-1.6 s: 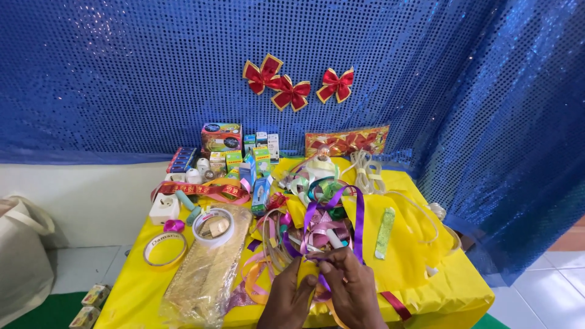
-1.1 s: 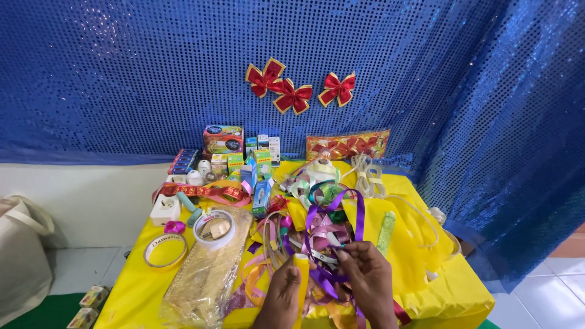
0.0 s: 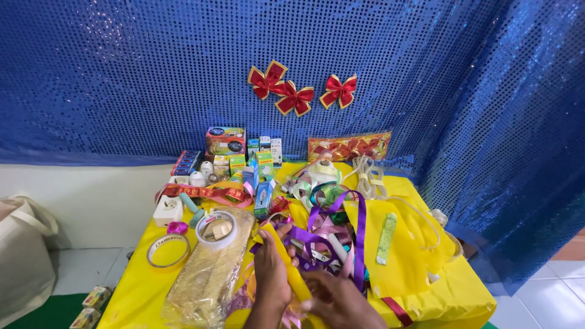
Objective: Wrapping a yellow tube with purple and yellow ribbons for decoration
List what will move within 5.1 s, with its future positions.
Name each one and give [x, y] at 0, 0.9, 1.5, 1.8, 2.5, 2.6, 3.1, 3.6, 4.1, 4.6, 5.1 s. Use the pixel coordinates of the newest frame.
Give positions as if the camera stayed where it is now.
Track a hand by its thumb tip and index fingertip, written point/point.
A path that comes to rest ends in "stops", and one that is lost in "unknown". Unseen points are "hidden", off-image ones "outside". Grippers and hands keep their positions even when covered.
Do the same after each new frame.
yellow tube: [286, 263] [286, 247] [283, 253] [285, 258] [288, 256] [289, 254] [284, 261] [287, 261] [286, 273] [303, 280] [302, 286]
left hand: [261, 230]/[293, 227] [288, 223]/[288, 214] [273, 220]/[294, 219] [275, 220]/[295, 223] [266, 220]/[294, 219] [280, 224]/[297, 224] [272, 214]/[292, 218] [268, 221]/[302, 226] [276, 227]/[306, 234] [309, 258]/[332, 268] [295, 269]/[320, 269]
right hand: [298, 306]/[300, 280] [295, 279]/[301, 248] [286, 282]/[275, 273] [283, 287]/[277, 274] [288, 285]/[295, 266] [290, 285]/[300, 264] [279, 299]/[282, 274] [294, 291]/[288, 272] [294, 293]/[287, 287] [324, 273]/[329, 268] [329, 270]/[331, 272]

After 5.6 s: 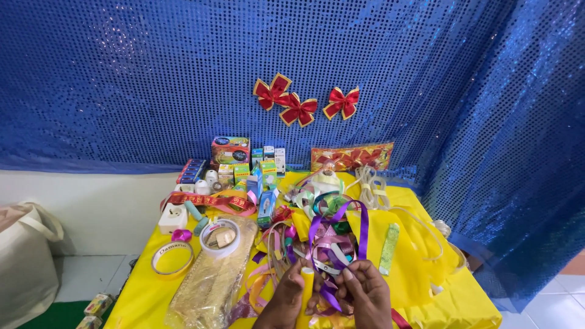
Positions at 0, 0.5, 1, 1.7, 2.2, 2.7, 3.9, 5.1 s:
yellow tube: [306, 294] [319, 300] [324, 296] [320, 290] [316, 285] [318, 290] [324, 291] [326, 294]
left hand: [294, 278]/[324, 266] [313, 277]/[331, 268] [324, 294]/[335, 288] [330, 289]/[336, 280] [326, 283]/[328, 281] [332, 288]/[327, 273] [329, 299]/[316, 271] [323, 296]/[330, 263]
right hand: [344, 274]/[347, 271] [319, 287]/[325, 268] [330, 278]/[334, 275] [351, 274]/[351, 256] [346, 275]/[339, 266] [331, 279]/[333, 284] [333, 275]/[340, 285] [331, 279]/[336, 279]

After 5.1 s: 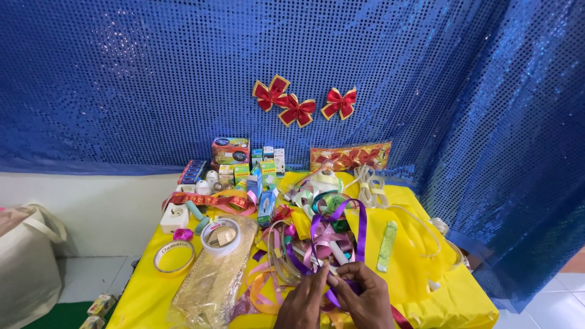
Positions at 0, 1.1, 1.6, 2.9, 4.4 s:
yellow tube: [324, 292] [317, 293] [317, 292] [311, 296] [302, 277]
purple satin ribbon: [334, 245] [335, 247] [336, 248] [338, 256] [334, 255]
left hand: [321, 294]/[328, 262] [317, 287]/[321, 265] [327, 293]/[326, 275] [306, 280]/[308, 273] [293, 246]/[305, 251]
right hand: [329, 278]/[334, 277] [330, 283]/[332, 283] [329, 281]/[330, 283] [326, 290]/[326, 295] [332, 281]/[332, 279]

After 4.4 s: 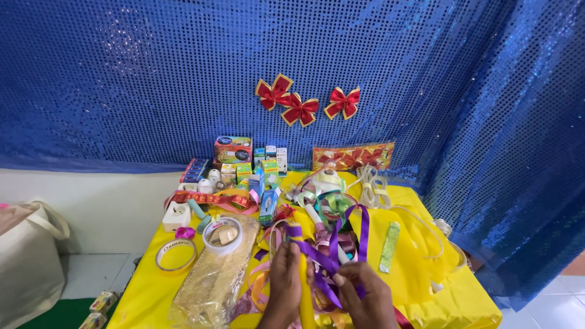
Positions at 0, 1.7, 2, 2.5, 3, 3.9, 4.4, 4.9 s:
yellow tube: [303, 277] [306, 259] [312, 271] [312, 273] [316, 275] [313, 284] [321, 286] [308, 281]
left hand: [295, 246]/[306, 252] [302, 267]/[293, 237] [310, 282]/[309, 255] [299, 282]/[311, 260] [306, 287]/[313, 259] [315, 290]/[316, 275] [324, 297]/[320, 283] [314, 288]/[309, 273]
right hand: [333, 282]/[333, 280] [311, 307]/[298, 298] [335, 276]/[330, 267] [336, 281]/[334, 286] [339, 277]/[338, 283] [333, 283]/[335, 290] [331, 287]/[334, 295] [323, 292]/[321, 296]

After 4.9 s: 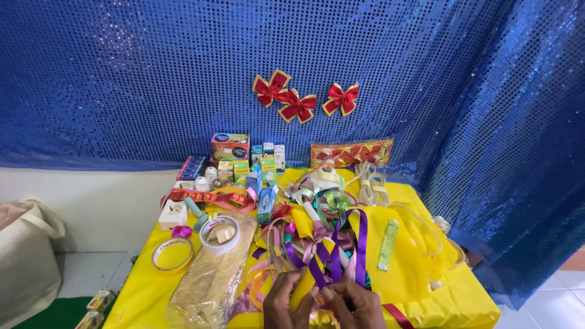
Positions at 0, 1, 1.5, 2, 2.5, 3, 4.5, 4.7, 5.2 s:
yellow tube: [307, 281] [320, 284] [319, 285] [309, 280] [307, 286] [272, 283] [285, 288] [282, 285] [288, 274]
purple satin ribbon: [336, 260] [338, 259] [338, 260] [339, 262] [340, 263] [344, 269] [351, 287] stops
left hand: [313, 288]/[309, 273] [318, 296]/[322, 280] [319, 293]/[319, 283] [313, 285]/[308, 278] [306, 289]/[313, 281] [260, 271]/[276, 274] [266, 266]/[289, 276] [264, 264]/[284, 272] [272, 257]/[287, 253]
right hand: [323, 292]/[321, 296] [330, 284]/[328, 292] [329, 287]/[328, 295] [331, 290]/[331, 299] [328, 292]/[328, 297] [331, 290]/[331, 294] [300, 325]/[297, 314] [300, 326]/[298, 312] [295, 322]/[290, 310]

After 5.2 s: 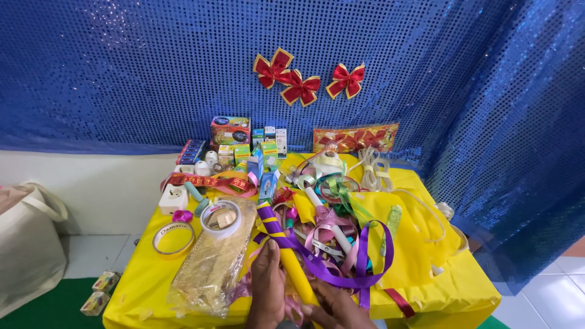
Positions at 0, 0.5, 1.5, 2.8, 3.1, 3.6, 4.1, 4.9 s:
yellow tube: [289, 259] [287, 256] [290, 258] [302, 263] [300, 264] [300, 264] [304, 264] [308, 254]
left hand: [273, 242]/[288, 237] [278, 248]/[281, 236] [288, 254]/[287, 245] [286, 247]/[292, 223] [290, 250]/[294, 234] [292, 250]/[289, 235] [298, 254]/[301, 241] [315, 257]/[307, 238]
right hand: [296, 306]/[291, 294] [296, 307]/[295, 291] [300, 303]/[296, 290] [312, 295]/[310, 261] [311, 294]/[310, 261] [308, 291]/[310, 259] [306, 297]/[308, 260] [308, 288]/[318, 248]

